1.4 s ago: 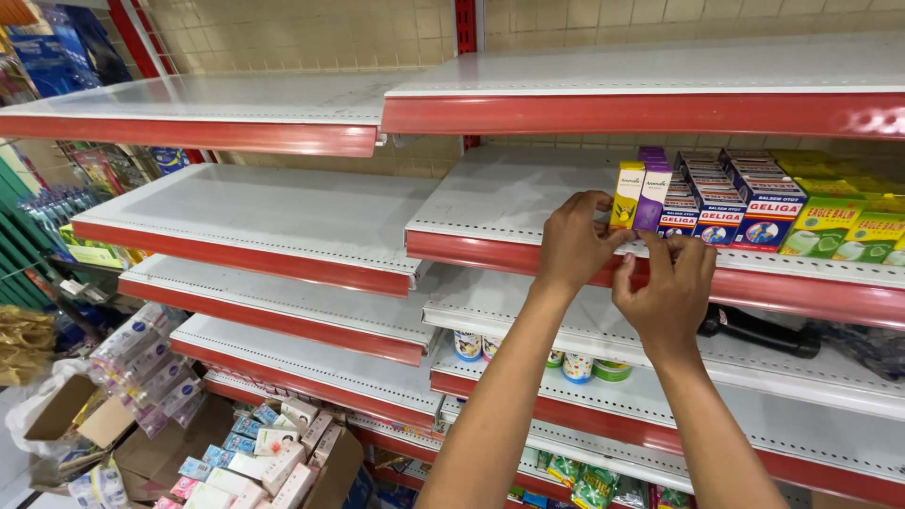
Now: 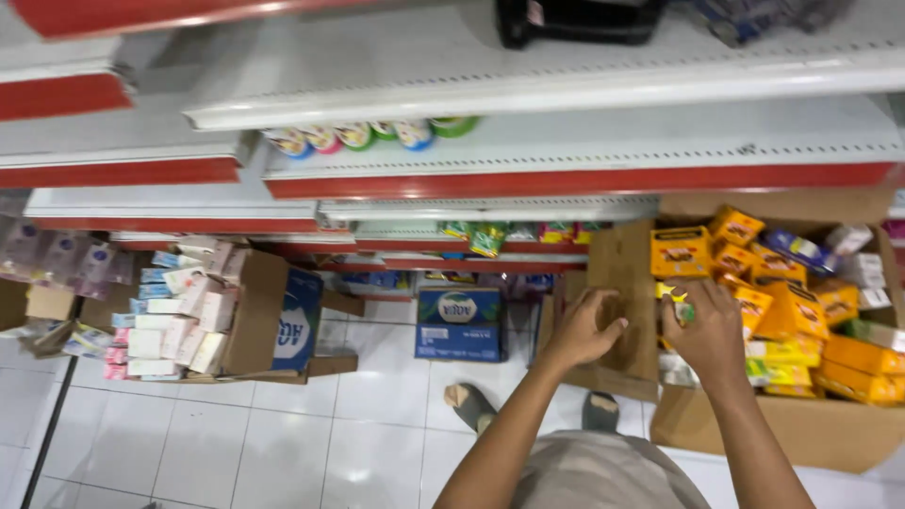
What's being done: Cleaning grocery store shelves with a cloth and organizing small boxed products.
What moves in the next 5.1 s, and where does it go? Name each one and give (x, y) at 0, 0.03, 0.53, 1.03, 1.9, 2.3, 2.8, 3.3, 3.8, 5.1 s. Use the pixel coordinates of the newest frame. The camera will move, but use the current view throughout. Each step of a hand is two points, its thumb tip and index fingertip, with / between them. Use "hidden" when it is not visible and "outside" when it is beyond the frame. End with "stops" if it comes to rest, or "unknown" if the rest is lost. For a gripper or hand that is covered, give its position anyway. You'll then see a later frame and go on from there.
small yellow and white box: (670, 293) (670, 293) (670, 293) (662, 303) (531, 251) (514, 262) (441, 311) (423, 303) (425, 302) (447, 282)
gray checked cloth: (761, 17) (761, 17) (761, 17) (761, 17) (720, 39) (549, 236) (433, 321) (414, 297) (442, 272) (448, 307)
left hand: (619, 320)/(612, 292) (626, 321)/(618, 291) (651, 314)/(637, 278) (604, 295)/(637, 276) (508, 264)/(530, 230) (493, 275)/(511, 239) (420, 322)/(428, 287) (403, 313)/(410, 283) (383, 304)/(410, 279) (391, 296)/(416, 256)
right hand: (666, 302)/(668, 287) (678, 308)/(680, 290) (703, 310)/(715, 280) (708, 282)/(692, 261) (713, 62)/(744, 17) (542, 240)/(555, 218) (435, 336)/(433, 321) (416, 297)/(421, 290) (436, 273)/(443, 255) (452, 307)/(448, 292)

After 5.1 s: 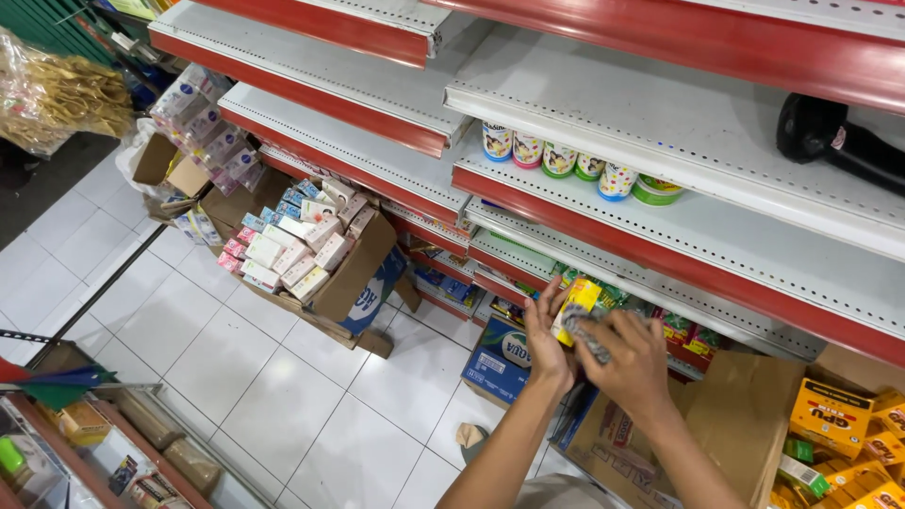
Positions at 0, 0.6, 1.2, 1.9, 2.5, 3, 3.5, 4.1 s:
small yellow and white box: (575, 310) (583, 311) (579, 316) (574, 312) (574, 315) (574, 323) (572, 328) (563, 315)
gray checked cloth: (590, 334) (620, 295) (608, 297) (603, 359) (577, 361) (598, 336) (603, 330) (587, 333)
left hand: (525, 298)/(560, 273) (589, 325)/(580, 282) (566, 314)/(572, 282) (573, 306)/(573, 274) (538, 289)/(578, 281) (546, 293)/(578, 287) (556, 308)/(576, 290) (558, 300)/(568, 298)
right hand: (586, 335)/(591, 320) (611, 295)/(620, 277) (599, 304)/(602, 290) (587, 353)/(591, 340) (576, 373)/(575, 357) (584, 347)/(586, 336) (589, 344)/(592, 331) (582, 347)/(584, 332)

